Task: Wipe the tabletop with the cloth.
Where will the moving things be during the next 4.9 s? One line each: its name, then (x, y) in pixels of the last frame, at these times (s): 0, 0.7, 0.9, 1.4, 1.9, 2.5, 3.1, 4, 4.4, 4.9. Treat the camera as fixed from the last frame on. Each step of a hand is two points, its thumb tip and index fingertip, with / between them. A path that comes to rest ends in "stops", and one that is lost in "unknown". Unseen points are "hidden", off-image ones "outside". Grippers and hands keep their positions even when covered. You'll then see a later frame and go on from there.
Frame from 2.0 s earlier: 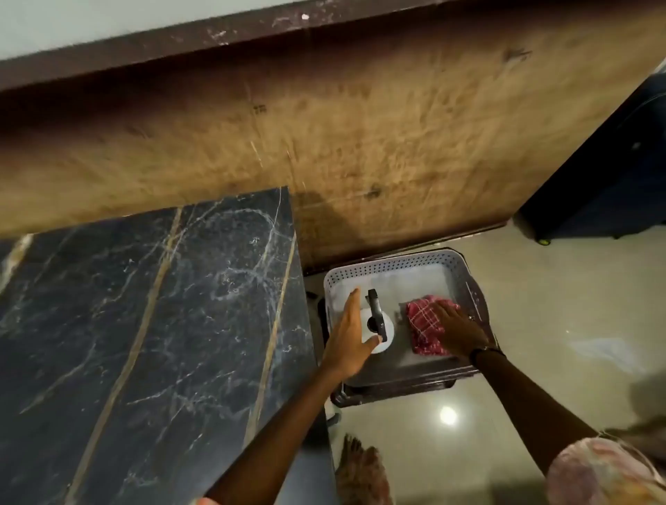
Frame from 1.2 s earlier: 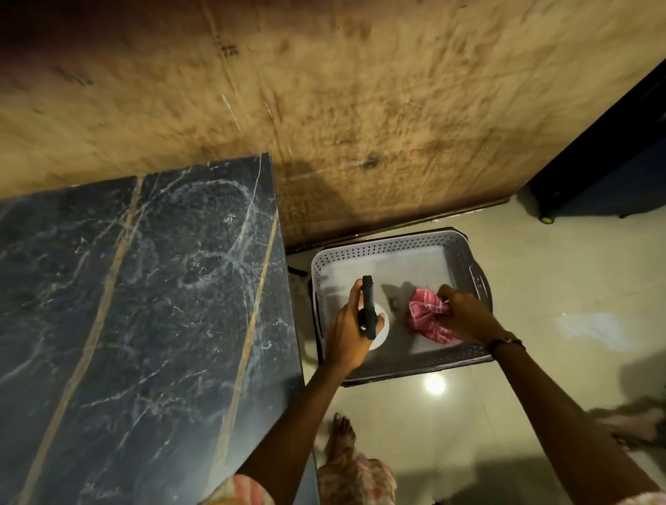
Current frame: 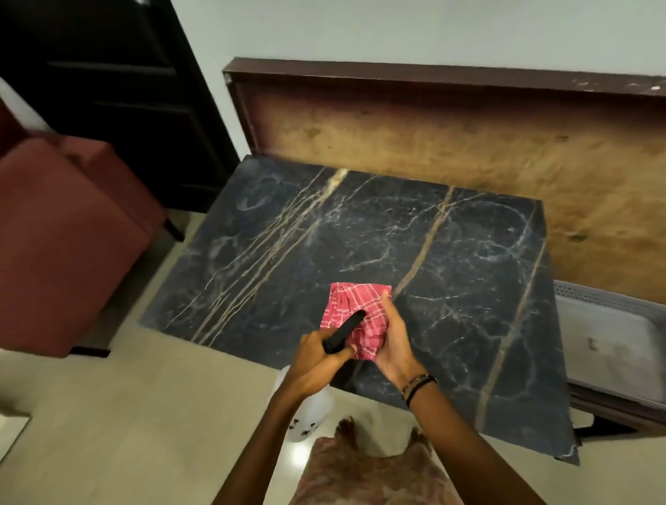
white spray bottle with black trigger: (313, 389) (231, 395) (217, 388) (124, 357) (88, 335) (87, 328) (92, 317) (130, 270) (143, 257) (163, 236)
pink checked cloth: (359, 318) (288, 300) (265, 301) (206, 289) (209, 312) (192, 320) (182, 287) (212, 274) (225, 207) (248, 210)
left hand: (354, 349)/(347, 354) (269, 335)/(262, 344) (254, 334)/(249, 341) (170, 312)/(165, 318) (120, 299)/(121, 299) (116, 291)/(118, 292) (122, 283)/(122, 284) (158, 241)/(158, 242) (171, 229)/(171, 229) (189, 210)/(189, 213)
right hand: (382, 294)/(354, 299) (309, 269)/(286, 280) (286, 268)/(262, 282) (206, 275)/(215, 272) (181, 343)/(190, 317) (168, 350)/(172, 325) (156, 310)/(167, 289) (194, 297)/(195, 275) (203, 226)/(212, 208) (230, 224)/(237, 209)

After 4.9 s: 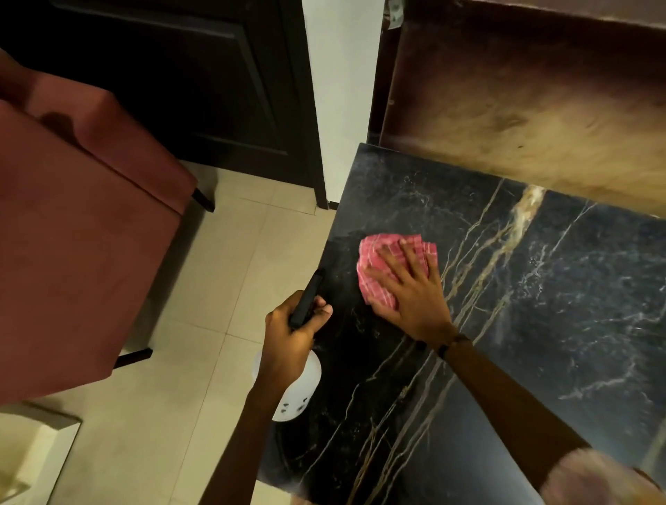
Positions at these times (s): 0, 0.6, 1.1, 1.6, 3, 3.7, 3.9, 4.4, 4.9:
white spray bottle with black trigger: (293, 365) (305, 324) (324, 307) (362, 305) (415, 359) (387, 432) (378, 465) outside outside
pink checked cloth: (394, 270) (405, 234) (405, 226) (416, 221) (557, 254) (515, 288) (435, 336) (458, 357) (469, 424)
left hand: (328, 307)/(325, 307) (336, 268)/(336, 268) (356, 253)/(354, 254) (399, 254)/(394, 255) (451, 308)/(457, 309) (428, 372)/(429, 371) (419, 403)/(416, 403) (385, 486)/(385, 485) outside
right hand: (369, 298)/(369, 262) (383, 263)/(383, 226) (388, 255)/(384, 219) (397, 250)/(395, 217) (517, 267)/(525, 239) (472, 305)/(482, 272) (406, 366)/(407, 326) (417, 383)/(426, 339) (425, 452)/(436, 401)

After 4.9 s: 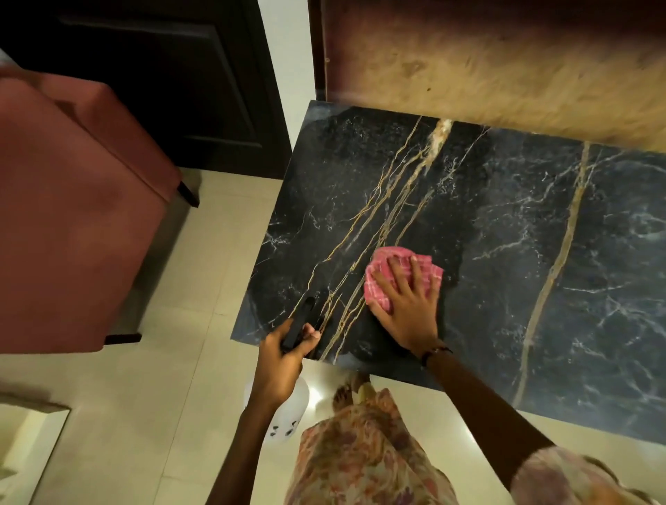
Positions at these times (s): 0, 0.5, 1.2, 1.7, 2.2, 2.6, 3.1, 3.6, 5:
white spray bottle with black trigger: (284, 387) (290, 411) (366, 391) (424, 361) (445, 334) (450, 304) (462, 259) (467, 220) (526, 216)
pink checked cloth: (402, 278) (430, 354) (501, 352) (521, 378) (476, 301) (518, 225) (538, 223) (506, 197) (610, 167)
left hand: (316, 334)/(315, 333) (323, 350)/(322, 350) (402, 337)/(402, 337) (460, 317)/(459, 318) (476, 293)/(476, 293) (477, 264)/(475, 266) (485, 221)/(485, 222) (492, 185)/(490, 187) (558, 187)/(556, 190)
right hand: (369, 303)/(377, 269) (403, 383)/(405, 343) (474, 375)/(475, 335) (502, 411)/(493, 370) (462, 334)/(452, 301) (488, 245)/(490, 219) (513, 247)/(512, 216) (490, 223)/(483, 195) (581, 179)/(584, 161)

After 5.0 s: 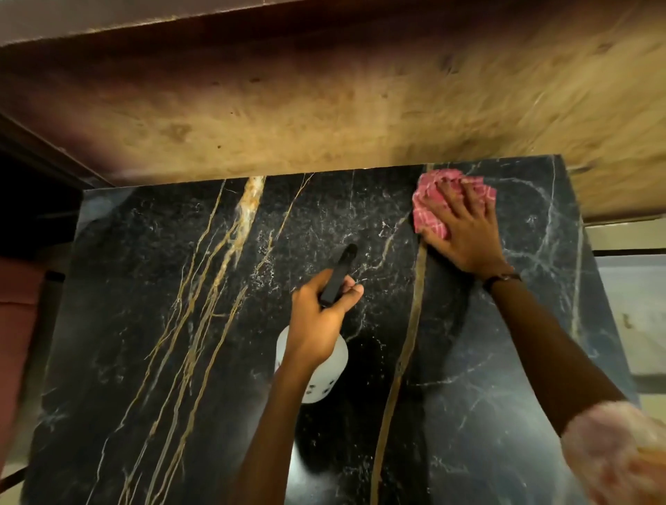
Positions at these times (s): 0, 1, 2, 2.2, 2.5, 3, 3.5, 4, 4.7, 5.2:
white spray bottle with black trigger: (317, 345) (371, 354) outside outside outside outside outside outside outside outside
pink checked cloth: (452, 203) (492, 257) (512, 319) (543, 385) (490, 296) (520, 359) outside (566, 504) (607, 347) outside
left hand: (357, 286)/(355, 290) (415, 299)/(415, 304) (471, 450)/(469, 452) (477, 463)/(477, 467) (465, 476)/(459, 475) (436, 491)/(437, 501) outside outside outside outside
right hand: (420, 228)/(427, 195) (463, 283)/(464, 246) (478, 351)/(478, 305) (513, 423)/(505, 373) (452, 329)/(450, 287) (485, 394)/(484, 346) outside outside/(522, 479) (568, 377)/(575, 334) outside

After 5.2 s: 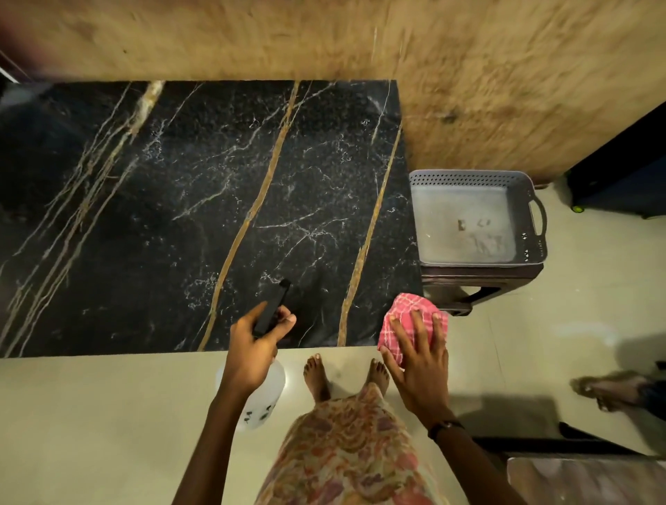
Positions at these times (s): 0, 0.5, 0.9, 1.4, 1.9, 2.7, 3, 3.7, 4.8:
white spray bottle with black trigger: (258, 374) (256, 381) (254, 382) (262, 348) (307, 266) (341, 148) (338, 150) (325, 150) (15, 161)
pink checked cloth: (412, 326) (421, 312) (318, 330) (408, 317) (397, 207) (379, 80) (385, 76) (382, 79) (106, 84)
left hand: (290, 317)/(291, 318) (292, 324)/(293, 326) (290, 326)/(291, 326) (303, 299)/(303, 298) (345, 229)/(343, 227) (364, 114)/(359, 117) (358, 112)/(354, 116) (344, 113)/(345, 113) (37, 115)/(39, 120)
right hand: (384, 349)/(396, 318) (401, 319)/(428, 302) (289, 363)/(289, 330) (385, 339)/(393, 306) (373, 230)/(381, 201) (367, 91)/(376, 71) (373, 81)/(387, 69) (361, 88)/(367, 72) (75, 96)/(84, 76)

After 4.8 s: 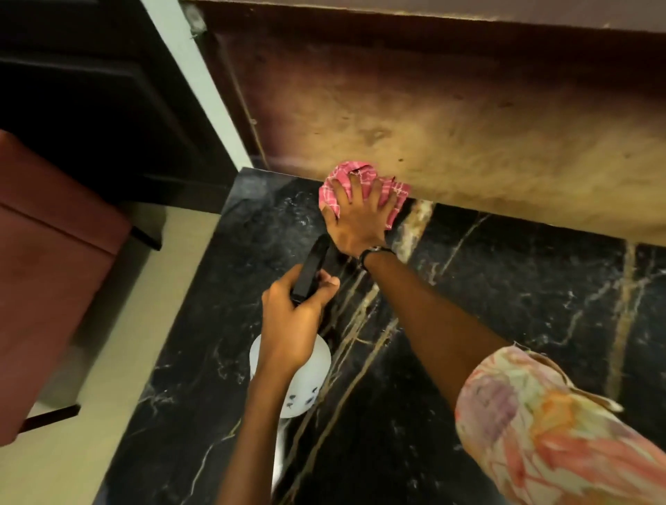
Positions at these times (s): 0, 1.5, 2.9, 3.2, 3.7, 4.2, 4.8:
white spray bottle with black trigger: (295, 351) (184, 353) outside outside outside outside outside
pink checked cloth: (361, 195) (257, 186) outside outside outside outside outside
left hand: (333, 278)/(333, 286) (216, 279)/(218, 284) outside outside outside outside outside
right hand: (324, 205)/(335, 178) (230, 190)/(251, 167) outside outside outside outside outside

